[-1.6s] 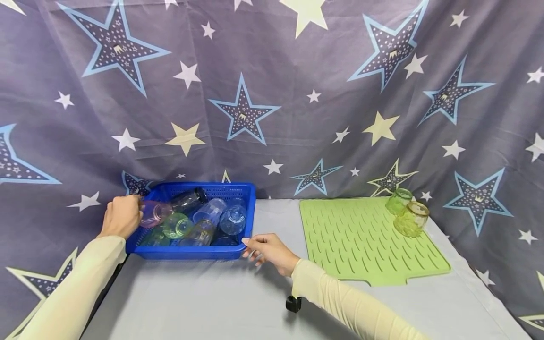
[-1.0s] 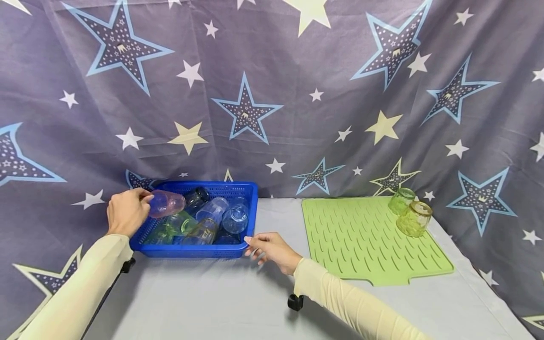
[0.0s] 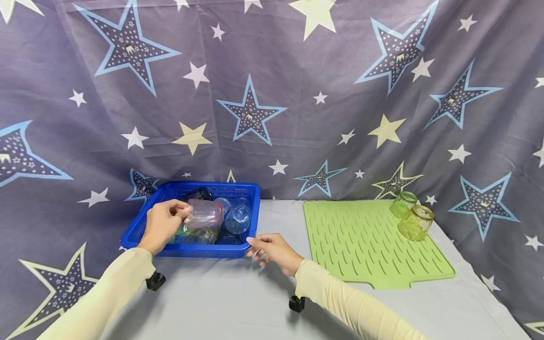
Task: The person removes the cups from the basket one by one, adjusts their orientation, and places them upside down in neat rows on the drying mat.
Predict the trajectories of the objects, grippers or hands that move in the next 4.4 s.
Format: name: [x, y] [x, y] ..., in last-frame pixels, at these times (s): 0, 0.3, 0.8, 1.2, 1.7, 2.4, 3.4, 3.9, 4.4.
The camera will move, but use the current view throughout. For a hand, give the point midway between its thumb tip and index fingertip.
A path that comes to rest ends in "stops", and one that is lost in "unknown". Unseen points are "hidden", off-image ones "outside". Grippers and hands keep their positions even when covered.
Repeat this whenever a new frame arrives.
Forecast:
pink glass cup: [202, 213] [214, 219] [225, 227] [234, 232] [244, 234] [266, 234] [344, 232] [372, 234] [407, 238]
left hand: [185, 207] [196, 213] [208, 219] [217, 223] [225, 224] [236, 236] [237, 250] stops
right hand: [241, 242] [242, 243] [242, 243] [248, 239] [252, 229] [271, 228] [347, 220] [374, 221] [407, 225]

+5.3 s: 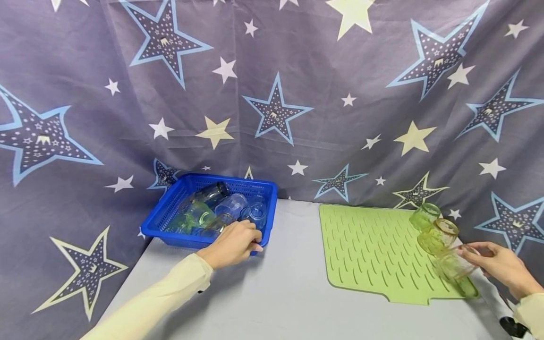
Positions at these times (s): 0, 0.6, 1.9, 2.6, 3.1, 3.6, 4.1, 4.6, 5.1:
right hand: [457, 244] [453, 249] [458, 237] [417, 222] [466, 228] [414, 225] [352, 228] [303, 236] [262, 241]

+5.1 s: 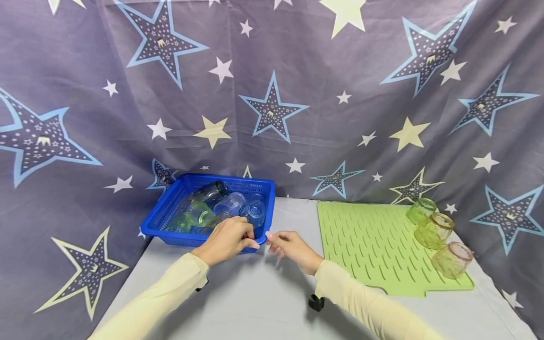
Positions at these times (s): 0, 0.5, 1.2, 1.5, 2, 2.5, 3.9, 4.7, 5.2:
green glass cup: [201, 214] [201, 214] [201, 214] [201, 214] [205, 214] [202, 209] [234, 199] [256, 209] [264, 214]
left hand: [249, 243] [232, 223] [190, 228] [193, 228] [193, 215] [189, 207] [217, 198] [238, 208] [245, 215]
right hand: [261, 238] [257, 237] [257, 237] [257, 237] [258, 237] [258, 237] [258, 237] [261, 235] [267, 215]

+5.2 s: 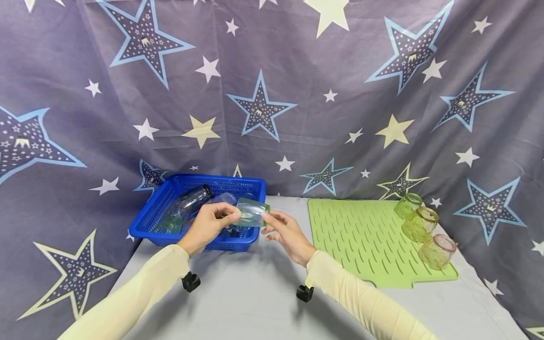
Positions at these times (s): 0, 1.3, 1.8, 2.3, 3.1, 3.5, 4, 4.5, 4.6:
green glass cup: [252, 212] [298, 211] [316, 208] [333, 207] [364, 202] [376, 202] [382, 204] stops
left hand: [235, 214] [246, 240] stops
right hand: [256, 214] [300, 202] [315, 199] [331, 197] [361, 192] [374, 192] [380, 196] [382, 203] [382, 202]

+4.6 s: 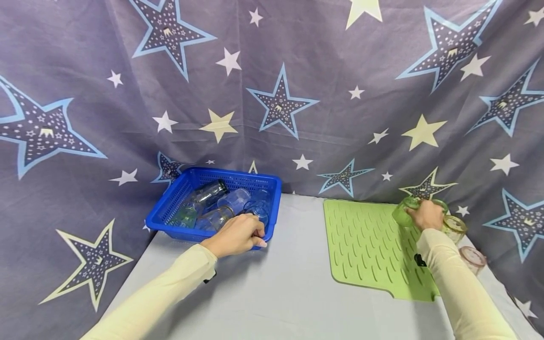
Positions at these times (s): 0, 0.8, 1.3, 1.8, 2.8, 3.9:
left hand: [258, 241] [259, 241] [258, 240] [256, 240] [241, 217] [235, 211]
right hand: [404, 207] [367, 203] [325, 216] [283, 230] [260, 239] [259, 239]

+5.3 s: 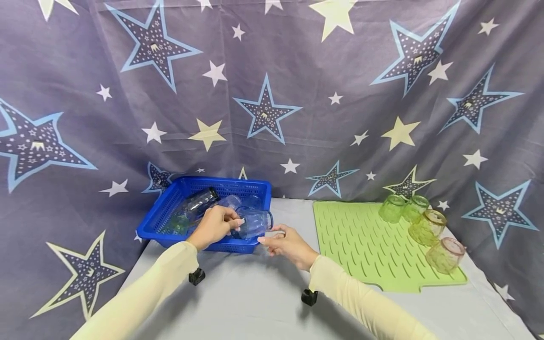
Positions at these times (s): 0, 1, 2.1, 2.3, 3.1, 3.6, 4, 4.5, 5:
pale blue glass cup: [254, 223] [274, 221] [327, 217] [338, 216] [382, 221] [393, 224] [396, 224] [396, 225] hidden
left hand: [236, 222] [252, 237] stops
right hand: [257, 234] [279, 216] [327, 207] [338, 206] [377, 208] [387, 211] [390, 213] [392, 213] [367, 210]

